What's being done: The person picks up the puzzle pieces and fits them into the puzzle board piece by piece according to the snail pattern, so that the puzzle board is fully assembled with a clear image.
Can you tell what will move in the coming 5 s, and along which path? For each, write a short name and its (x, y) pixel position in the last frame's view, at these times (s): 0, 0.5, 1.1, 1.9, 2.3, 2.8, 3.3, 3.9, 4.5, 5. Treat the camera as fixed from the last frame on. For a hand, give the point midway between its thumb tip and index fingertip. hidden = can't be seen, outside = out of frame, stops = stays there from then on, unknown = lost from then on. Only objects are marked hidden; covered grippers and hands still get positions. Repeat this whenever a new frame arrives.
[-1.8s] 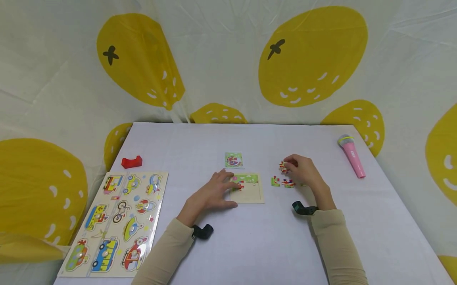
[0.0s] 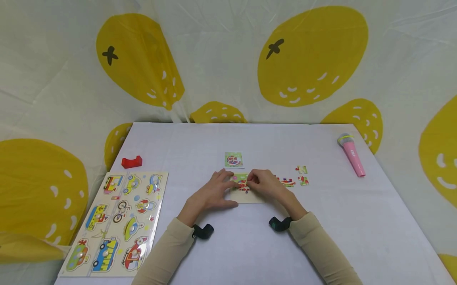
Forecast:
right hand: (253, 184) (250, 187) (250, 187) (265, 172) (281, 163) (295, 162) (301, 168) (304, 168) (305, 168) (308, 163)

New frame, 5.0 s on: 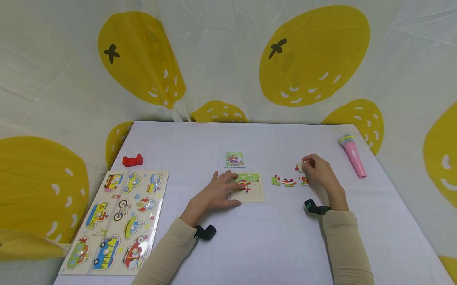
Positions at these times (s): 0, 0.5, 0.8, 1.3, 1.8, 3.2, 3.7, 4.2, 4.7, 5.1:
green puzzle piece with red tab: (300, 167) (291, 165) (282, 169) (266, 177) (256, 185) stops
right hand: (310, 163) (301, 162) (293, 166) (276, 175) (265, 183) (262, 187) (262, 187) (262, 187) (267, 182) (276, 181)

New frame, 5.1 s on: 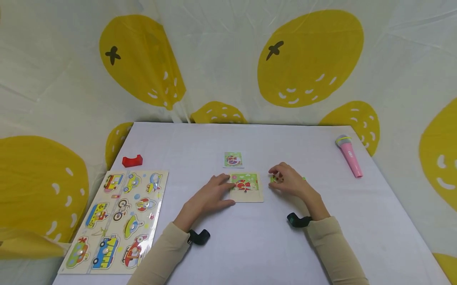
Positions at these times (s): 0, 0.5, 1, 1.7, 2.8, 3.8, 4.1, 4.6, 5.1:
mostly green corner puzzle piece: (274, 179) (275, 180) (275, 181) (274, 178) (248, 186) (237, 194) stops
right hand: (274, 180) (279, 181) (279, 181) (279, 175) (253, 183) (243, 193) stops

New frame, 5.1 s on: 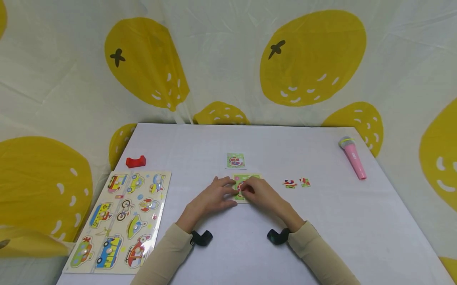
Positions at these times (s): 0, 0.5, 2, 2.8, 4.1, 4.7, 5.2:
red and white striped puzzle piece: (289, 184) (289, 184) (289, 183) (286, 183) (249, 192) stops
right hand: (247, 193) (259, 185) (296, 184) (295, 181) (257, 193) stops

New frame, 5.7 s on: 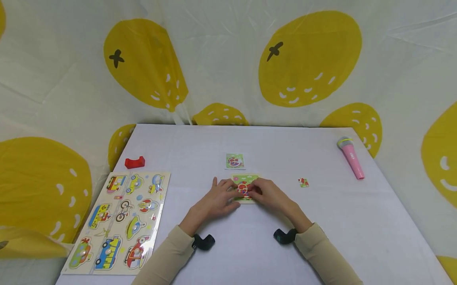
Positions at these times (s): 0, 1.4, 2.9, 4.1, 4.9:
green and red corner puzzle piece: (303, 182) hidden (304, 182) (274, 183) (256, 194)
right hand: (253, 194) (294, 175) (309, 182) (282, 182) (264, 193)

